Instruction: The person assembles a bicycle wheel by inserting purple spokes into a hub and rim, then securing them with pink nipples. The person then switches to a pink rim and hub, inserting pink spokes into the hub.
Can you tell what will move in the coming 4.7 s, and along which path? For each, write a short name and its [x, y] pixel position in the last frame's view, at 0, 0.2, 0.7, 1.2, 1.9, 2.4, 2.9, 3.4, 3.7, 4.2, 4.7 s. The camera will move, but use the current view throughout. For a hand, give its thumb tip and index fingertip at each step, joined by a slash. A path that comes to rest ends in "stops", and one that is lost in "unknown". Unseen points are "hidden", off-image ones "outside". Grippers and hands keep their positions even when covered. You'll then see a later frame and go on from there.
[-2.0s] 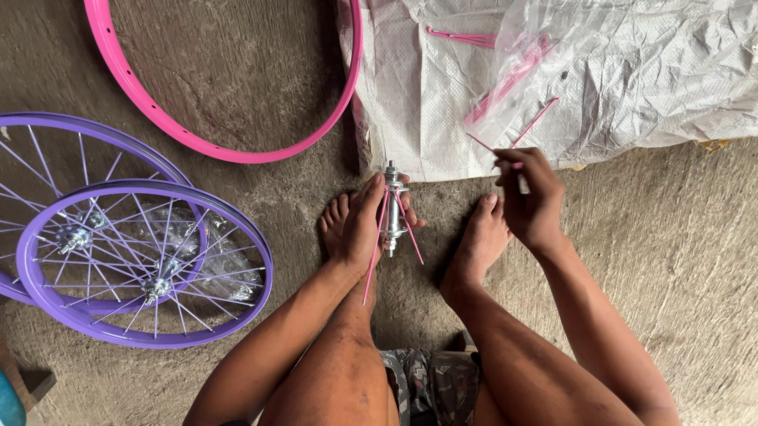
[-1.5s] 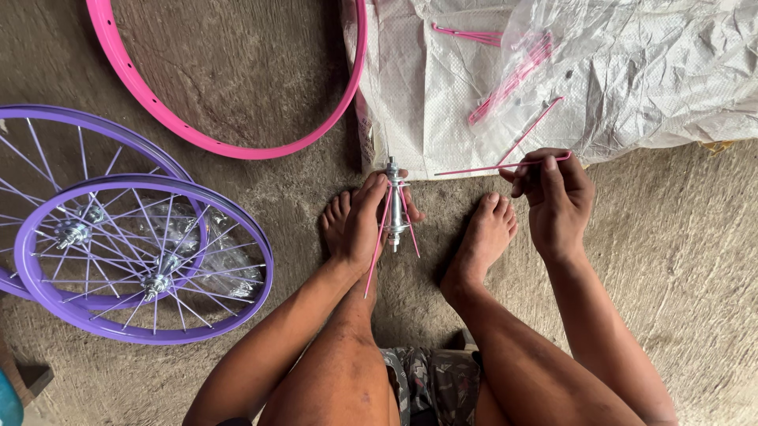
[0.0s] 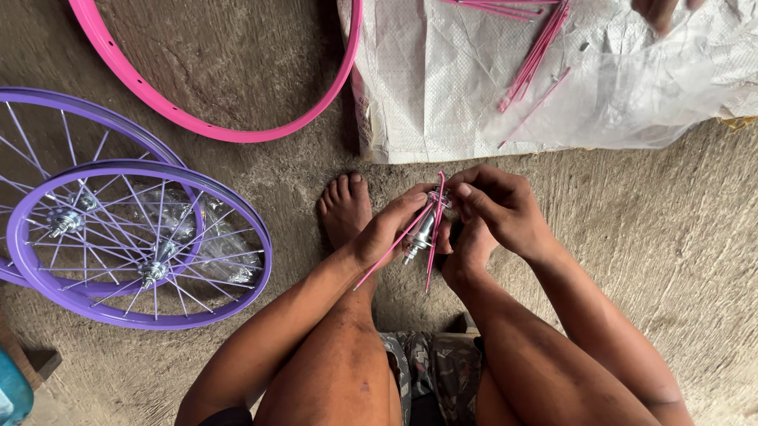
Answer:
silver wheel hub: [425, 227] [427, 228] [427, 198] [419, 196] [421, 197] [422, 199] [420, 211] [420, 212] [420, 211] [421, 210] [429, 203]
pink spoke: [437, 213] [442, 213] [466, 198] [467, 206] [468, 204] [479, 197] [476, 202] [474, 207] [476, 201] [501, 188] [516, 190]
left hand: [422, 194]/[451, 194] [430, 207]/[450, 194] [427, 198]/[433, 179] [429, 198]/[429, 182] [435, 203]/[436, 186] [430, 197]/[437, 182] [417, 188]/[434, 184] [415, 187]/[434, 184] [414, 186]/[432, 183] [423, 193]/[437, 188] [443, 211]/[442, 192]
right hand: [461, 190]/[449, 187] [450, 203]/[449, 192] [492, 190]/[487, 187] [503, 195]/[499, 192] [503, 196]/[497, 191] [520, 189]/[511, 184] [524, 190]/[513, 184] [514, 194]/[502, 190] [520, 190]/[508, 184] [552, 177]/[537, 174] [575, 182]/[559, 176]

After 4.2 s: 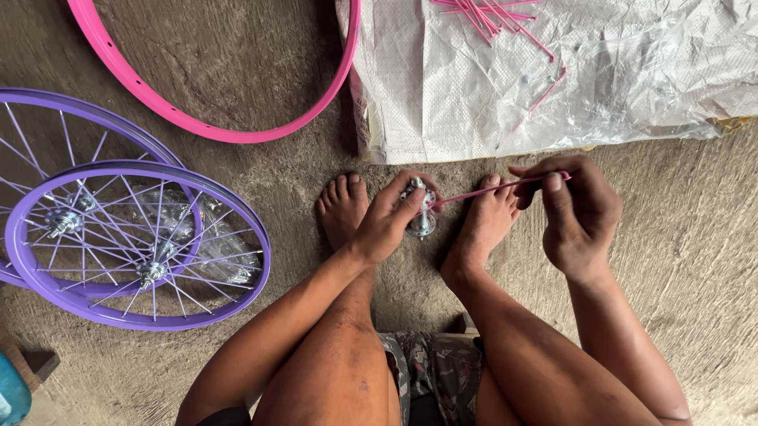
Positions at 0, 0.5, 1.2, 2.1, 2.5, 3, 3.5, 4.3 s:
silver wheel hub: [420, 209] [428, 203] [442, 194] [426, 183] [437, 193] [433, 203] [426, 207] [424, 194]
pink spoke: [500, 187] [515, 189] [534, 224] [488, 219] [452, 220] hidden hidden hidden
pink spoke: [522, 31] [522, 31] [522, 31] [522, 31] [522, 31] [522, 31] [510, 64] [507, 205]
left hand: [422, 193]/[436, 188] [442, 211]/[441, 191] [454, 226]/[455, 195] [440, 212]/[442, 184] [447, 217]/[445, 191] [440, 220]/[438, 196] [433, 228]/[430, 206] [431, 216]/[430, 191]
right hand: [551, 176]/[536, 173] [574, 181]/[557, 175] [607, 269]/[594, 237] [530, 253]/[533, 249] [455, 249]/[440, 205] [498, 94]/[504, 78] [519, 68]/[528, 69] [524, 231]/[515, 218]

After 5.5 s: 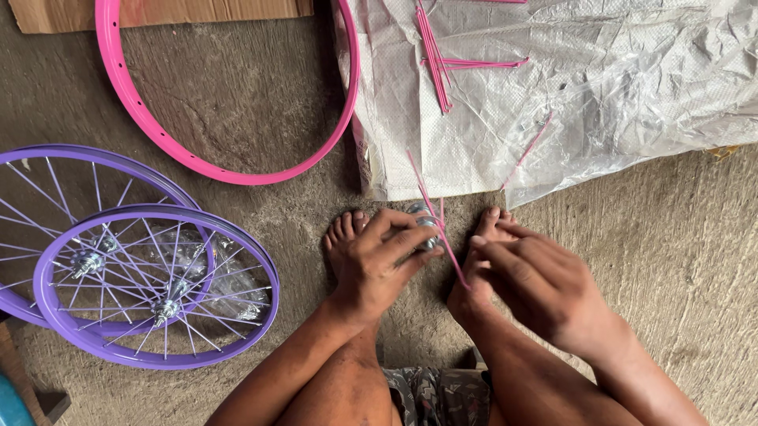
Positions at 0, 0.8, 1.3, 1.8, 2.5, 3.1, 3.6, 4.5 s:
silver wheel hub: [423, 226] [422, 228] [430, 227] [430, 231] [422, 236] [420, 235] [422, 239] [428, 244]
pink spoke: [527, 150] [527, 150] [527, 150] [527, 150] [527, 166] [509, 173] [511, 234] [433, 257]
clear plastic bag: [598, 142] [598, 142] [604, 149] [683, 132] [629, 115] stops
left hand: [438, 254]/[436, 232] [426, 252]/[433, 234] [427, 259]/[444, 241] [428, 260]/[442, 245] [424, 252]/[422, 233] [427, 251]/[416, 232] [429, 254]/[418, 234] [430, 256]/[427, 239]
right hand: [482, 282]/[477, 242] [519, 154]/[533, 151] [517, 166]/[522, 160] [699, 168]/[687, 159] [517, 184]/[531, 185] [504, 194]/[511, 194] [486, 250]/[492, 237] [449, 266]/[447, 244]

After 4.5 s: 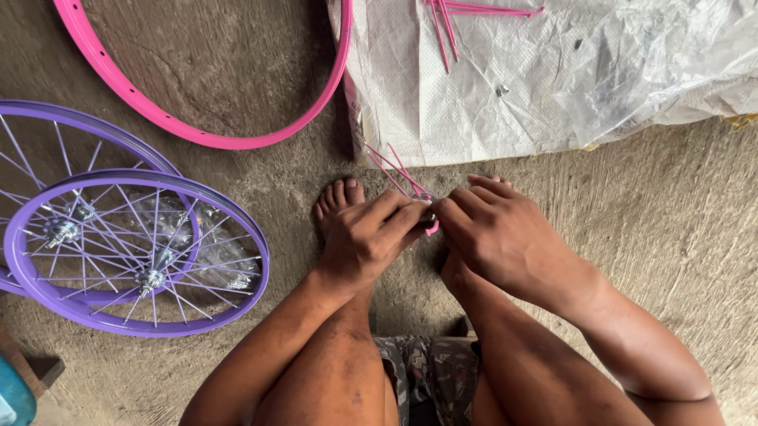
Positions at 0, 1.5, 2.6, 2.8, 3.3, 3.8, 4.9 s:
silver wheel hub: [424, 211] [408, 181] [423, 191] [425, 191] [423, 192] [424, 186] [445, 223]
bunch of pink spokes: [444, 30] [526, 185] [464, 163] [477, 147] [497, 131] [503, 145] [526, 239]
left hand: [427, 224]/[423, 206] [414, 198]/[399, 180] [430, 207]/[417, 195] [433, 206]/[417, 193] [434, 205]/[417, 198] [435, 205]/[419, 195] [456, 242]/[443, 207]
right hand: [446, 234]/[445, 211] [483, 216]/[482, 208] [448, 204]/[446, 192] [452, 192]/[452, 183] [455, 184]/[457, 180] [457, 191]/[463, 183] [470, 253]/[464, 246]

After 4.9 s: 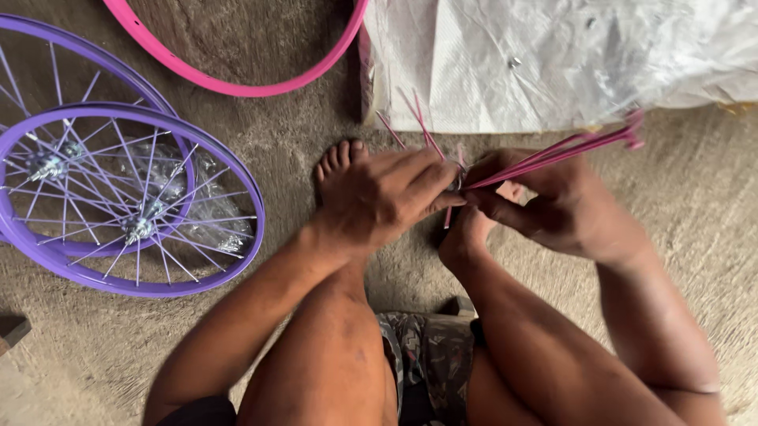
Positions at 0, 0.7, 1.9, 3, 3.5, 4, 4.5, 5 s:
silver wheel hub: [451, 180] outside outside outside outside outside outside outside
bunch of pink spokes: [551, 155] outside outside [649, 312] hidden hidden hidden hidden
left hand: [461, 201]/[450, 163] outside outside outside outside/[553, 421] outside/[487, 409] outside outside/[595, 414]
right hand: [477, 206]/[471, 199] outside outside [720, 377]/[684, 309] [590, 156]/[620, 134] [411, 212]/[409, 203] [475, 157]/[457, 138] outside

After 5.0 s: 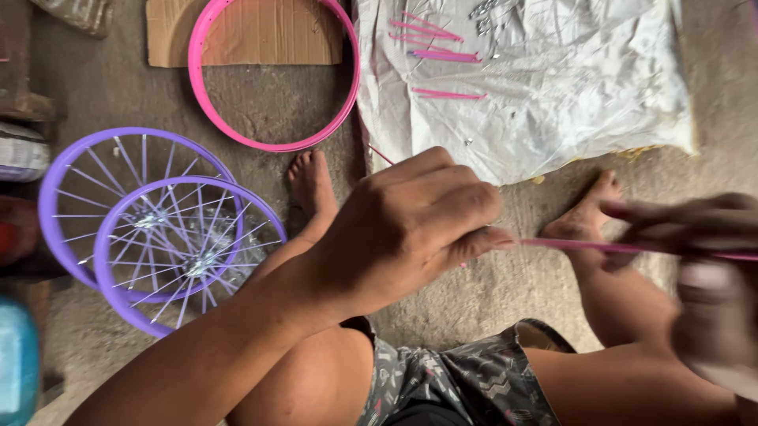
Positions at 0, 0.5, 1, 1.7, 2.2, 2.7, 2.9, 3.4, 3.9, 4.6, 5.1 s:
silver wheel hub: [476, 234] [480, 230] [484, 225] [500, 217] [437, 232] [396, 242] [402, 310] [415, 292] [426, 262] [452, 195] [440, 200]
pink spoke: [616, 247] [610, 239] [483, 197] hidden hidden hidden hidden hidden hidden hidden hidden
small bunch of pink spokes: [425, 28] [425, 28] [425, 28] [425, 28] [425, 28] [425, 28] [425, 28] [425, 37] [450, 59] [521, 155] [520, 125]
left hand: [515, 244]/[482, 217] [525, 238]/[498, 211] [540, 217]/[489, 201] [538, 246]/[518, 199] [420, 249]/[429, 232] [345, 122]/[341, 121] [315, 157]/[317, 160] [324, 148]/[320, 147] [388, 233]/[393, 221] [442, 189]/[434, 172] [442, 205]/[424, 177]
right hand: [644, 248]/[620, 241] [565, 245]/[581, 217] [545, 246]/[543, 193] [495, 252]/[496, 203] [439, 263]/[424, 232] [445, 111]/[419, 97] [447, 55]/[449, 37] [446, 45]/[449, 50] [485, 86]/[486, 93] [581, 195]/[575, 165] [547, 133]/[546, 128]

